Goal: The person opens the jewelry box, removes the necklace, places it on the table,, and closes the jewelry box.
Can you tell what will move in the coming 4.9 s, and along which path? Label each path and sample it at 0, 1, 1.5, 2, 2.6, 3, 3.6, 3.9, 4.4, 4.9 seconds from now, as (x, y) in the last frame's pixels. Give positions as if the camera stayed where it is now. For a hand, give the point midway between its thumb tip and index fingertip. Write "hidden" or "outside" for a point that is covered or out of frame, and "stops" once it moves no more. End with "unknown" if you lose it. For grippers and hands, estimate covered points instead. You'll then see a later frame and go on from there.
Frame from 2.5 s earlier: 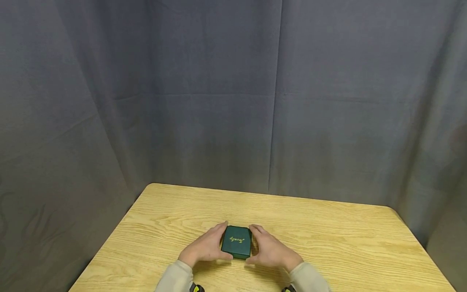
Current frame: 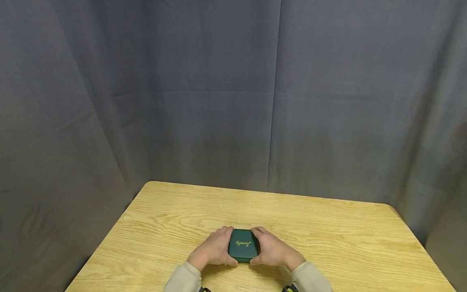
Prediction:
green jewelry box lid with gold lettering: (243, 244) (249, 246) (251, 247) (256, 248) (262, 249) (265, 251) (271, 253) stops
green jewelry box base: (243, 250) (249, 253) (251, 254) (256, 255) (262, 256) (265, 257) (271, 259) stops
left hand: (238, 239) (244, 242) (246, 244) (251, 245) (255, 246) (258, 247) (263, 250) (263, 248) stops
right hand: (249, 238) (255, 241) (257, 242) (260, 243) (265, 246) (268, 247) (273, 249) stops

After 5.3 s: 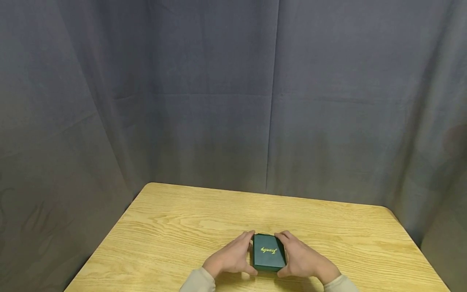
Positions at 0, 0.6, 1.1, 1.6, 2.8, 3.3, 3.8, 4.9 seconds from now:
green jewelry box lid with gold lettering: (269, 251) (269, 246) (268, 243) (269, 243) (267, 241) stops
left hand: (257, 244) (258, 240) (259, 236) stops
right hand: (273, 246) (273, 242) (273, 240) (271, 240) (270, 236) stops

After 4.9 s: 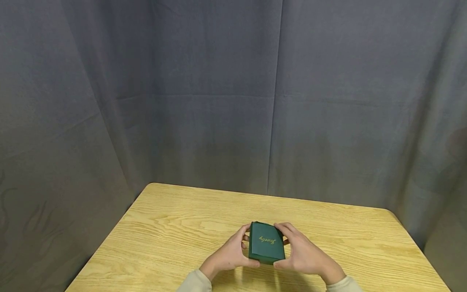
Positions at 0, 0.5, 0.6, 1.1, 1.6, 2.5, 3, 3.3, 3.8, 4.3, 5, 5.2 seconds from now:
green jewelry box lid with gold lettering: (267, 241) (269, 240) (269, 241) (271, 240) (275, 240) (285, 242) (293, 242) (300, 243) (310, 246) (318, 250) (326, 253) (327, 256)
green jewelry box base: (266, 251) (265, 251) (265, 251) (260, 246) (258, 245) (260, 245) (260, 245) (260, 245) (258, 246) (257, 248) stops
black insert pad with silver necklace: hidden hidden hidden (250, 241) (252, 242) (257, 243) (260, 244) (260, 244) (258, 245) (257, 248) stops
left hand: (257, 236) (257, 236) (257, 236) (256, 236) (255, 235) (254, 236) (253, 236) (252, 236) (250, 236) (250, 238) stops
right hand: (271, 237) (272, 237) (271, 237) (273, 236) (278, 236) (288, 237) (295, 238) (301, 239) (311, 242) (318, 245) (326, 249) (327, 251)

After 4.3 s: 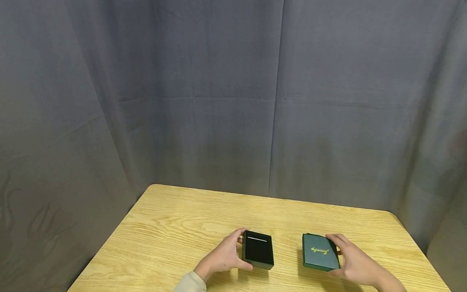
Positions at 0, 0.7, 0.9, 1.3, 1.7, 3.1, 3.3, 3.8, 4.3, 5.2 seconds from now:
green jewelry box lid with gold lettering: (320, 251) (328, 255) (329, 258) (329, 259) (330, 260) (331, 263) (331, 263) stops
green jewelry box base: (258, 250) (256, 253) (256, 253) (255, 253) (254, 254) (252, 255) stops
black insert pad with silver necklace: (258, 249) (257, 252) (256, 252) (256, 253) (255, 253) (252, 254) stops
left hand: (251, 240) (250, 242) (249, 243) (249, 243) (248, 244) (246, 245) (246, 247) stops
right hand: (320, 247) (327, 251) (329, 253) (329, 255) (329, 256) (332, 260) (333, 261) (332, 261) (332, 262) (318, 250)

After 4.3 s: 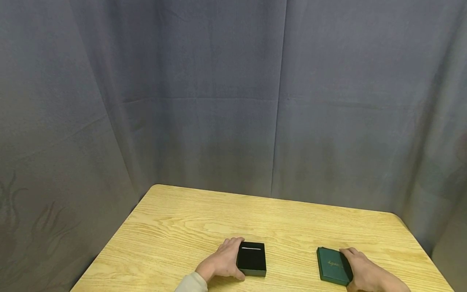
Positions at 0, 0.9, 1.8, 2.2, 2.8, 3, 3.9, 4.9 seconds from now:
right hand: (335, 263) (321, 252) (295, 249) (280, 248) (261, 247) (258, 247) (258, 246) (259, 243)

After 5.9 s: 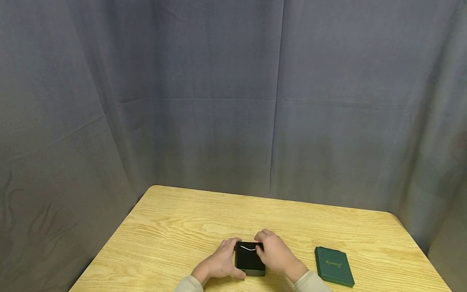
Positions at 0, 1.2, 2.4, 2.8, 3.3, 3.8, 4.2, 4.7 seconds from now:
left hand: (246, 250) (245, 250) (246, 251) (247, 252) (247, 250) (243, 239) (241, 238) (245, 238)

